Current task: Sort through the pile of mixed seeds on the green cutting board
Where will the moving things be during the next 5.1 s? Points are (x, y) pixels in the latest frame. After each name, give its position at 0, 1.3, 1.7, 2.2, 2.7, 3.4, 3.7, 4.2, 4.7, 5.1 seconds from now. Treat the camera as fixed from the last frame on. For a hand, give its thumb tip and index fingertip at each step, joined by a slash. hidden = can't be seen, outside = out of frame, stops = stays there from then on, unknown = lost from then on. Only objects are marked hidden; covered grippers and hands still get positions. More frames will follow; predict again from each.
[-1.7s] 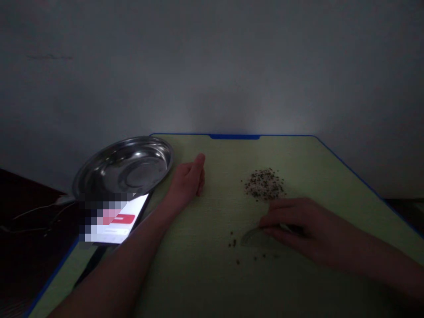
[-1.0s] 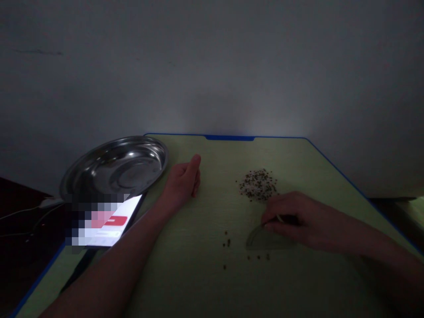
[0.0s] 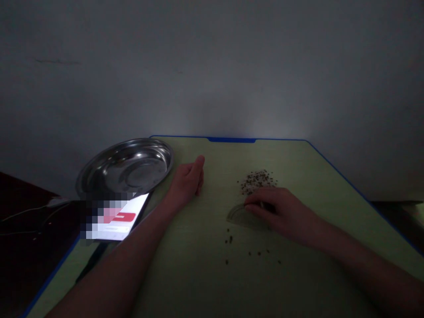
clear plastic protractor: (249, 216) (271, 286) (263, 311) (262, 309) (240, 314) (246, 298) (271, 185) (266, 178) stops
pile of mixed seeds: (258, 183) (258, 183) (258, 183) (258, 183) (258, 183) (258, 183) (258, 183) (256, 185) (251, 191) (250, 191)
left hand: (204, 156)/(200, 183) (206, 155)/(201, 182) (205, 155)/(202, 183) (206, 154)/(202, 182) (206, 156)/(202, 182) (204, 157)/(200, 183) (206, 158)/(200, 185) (204, 157)/(199, 186) (212, 165)/(204, 178) (213, 172)/(209, 175)
right hand: (247, 206)/(245, 211) (268, 267)/(276, 271) (257, 296)/(264, 300) (255, 293)/(260, 300) (233, 297)/(237, 305) (239, 283)/(238, 287) (276, 172)/(277, 183) (274, 169)/(273, 177) (272, 169)/(269, 175) (274, 169)/(270, 173)

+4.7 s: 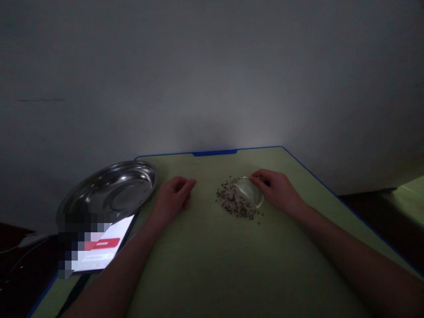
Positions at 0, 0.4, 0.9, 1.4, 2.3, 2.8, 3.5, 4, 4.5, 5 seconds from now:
clear plastic protractor: (247, 191) (248, 189) (245, 194) (227, 175) (226, 178) (224, 190) (237, 181) (262, 175) (255, 182) (262, 177)
left hand: (195, 181)/(189, 194) (197, 187)/(194, 191) (183, 183)/(185, 184) (163, 178)/(168, 172) (184, 185)/(184, 184) (190, 192)/(192, 193) (188, 195)/(188, 194) (184, 194)/(185, 196) (184, 196)/(186, 198) (194, 192)/(193, 193)
right hand: (251, 178)/(250, 184) (252, 177)/(251, 182) (246, 185)/(245, 188) (237, 173)/(236, 174) (235, 174)/(229, 176) (230, 186)/(225, 190) (240, 180)/(237, 182) (265, 176)/(258, 171) (258, 184)/(251, 179) (265, 175)/(261, 172)

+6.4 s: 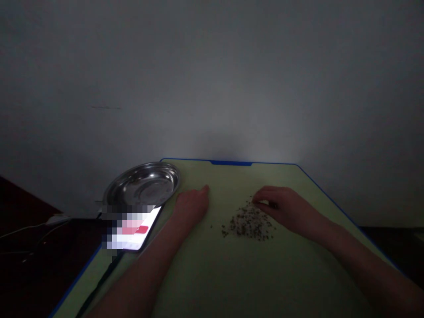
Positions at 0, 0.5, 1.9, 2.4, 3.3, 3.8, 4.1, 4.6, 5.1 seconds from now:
clear plastic protractor: (260, 207) (241, 189) (267, 204) (267, 216) (238, 221) (247, 234) (260, 246) (262, 310) outside
pile of mixed seeds: (250, 223) (249, 222) (249, 221) (252, 224) (243, 235) (249, 225) (254, 224) stops
left hand: (204, 196)/(205, 191) (207, 195)/(205, 193) (200, 193)/(200, 195) (206, 196)/(200, 201) (210, 193)/(204, 198) (211, 198)/(210, 199) (214, 197)/(210, 202) stops
right hand: (256, 204)/(253, 208) (244, 189)/(240, 187) (269, 202)/(263, 203) (275, 213)/(270, 214) (243, 220)/(240, 222) (255, 236)/(252, 239) (268, 245)/(264, 247) (266, 298)/(262, 303) outside

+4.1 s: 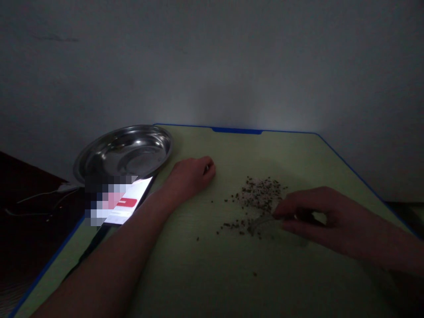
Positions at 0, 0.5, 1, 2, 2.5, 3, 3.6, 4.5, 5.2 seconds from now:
clear plastic protractor: (268, 224) (265, 289) outside (306, 230) (309, 265) (289, 304) (254, 226) (213, 184) (192, 228)
left hand: (213, 169)/(209, 174) (216, 169)/(210, 176) (215, 169)/(210, 176) (214, 165)/(208, 172) (215, 165)/(210, 170) (216, 165)/(211, 171) (213, 162)/(208, 174) (205, 151)/(206, 166) (206, 150)/(207, 165)
right hand: (280, 225)/(272, 225) (270, 277)/(266, 280) (265, 312)/(246, 306) (304, 222)/(308, 228) (309, 259)/(308, 262) (295, 299)/(295, 299) (253, 217)/(253, 224) (207, 182)/(207, 188) (186, 217)/(187, 222)

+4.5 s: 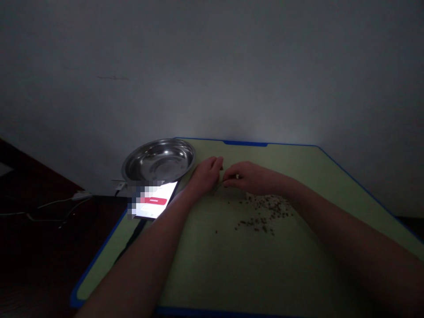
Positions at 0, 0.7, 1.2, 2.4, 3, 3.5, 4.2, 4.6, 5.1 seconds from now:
clear plastic protractor: (230, 186) (214, 222) (207, 250) (211, 234) (238, 285) (252, 280) (270, 238) (270, 208) (252, 199)
pile of mixed seeds: (270, 208) (270, 208) (270, 208) (270, 208) (270, 208) (270, 208) (270, 208) (266, 195) (257, 199)
left hand: (222, 159)/(222, 171) (222, 158)/(223, 171) (223, 158)/(223, 172) (223, 159)/(223, 172) (223, 159)/(223, 172) (224, 159)/(223, 173) (228, 166)/(221, 176) stops
right hand: (224, 184)/(224, 189) (210, 212)/(209, 218) (204, 238)/(201, 242) (207, 226)/(205, 230) (231, 269)/(229, 276) (249, 267)/(248, 274) (266, 226)/(270, 233) (271, 201)/(268, 206) (255, 196)/(253, 200)

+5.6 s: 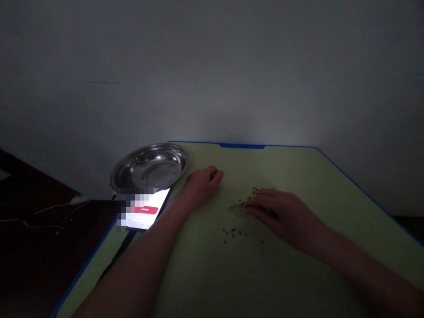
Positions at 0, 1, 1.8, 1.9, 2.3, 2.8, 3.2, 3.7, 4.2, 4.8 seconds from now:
clear plastic protractor: (246, 210) (206, 259) (263, 213) (269, 225) (295, 231) (291, 241) (289, 253) (287, 254) (287, 269) outside
pile of mixed seeds: (254, 202) (267, 204) stops
right hand: (248, 213)/(246, 216) (222, 247)/(217, 254) (277, 222)/(260, 218) (275, 219)/(263, 219) (292, 223)/(287, 226) (288, 231)/(286, 237) (286, 240)/(281, 244) (283, 242)/(277, 244) (284, 256)/(281, 260) (283, 307)/(275, 309)

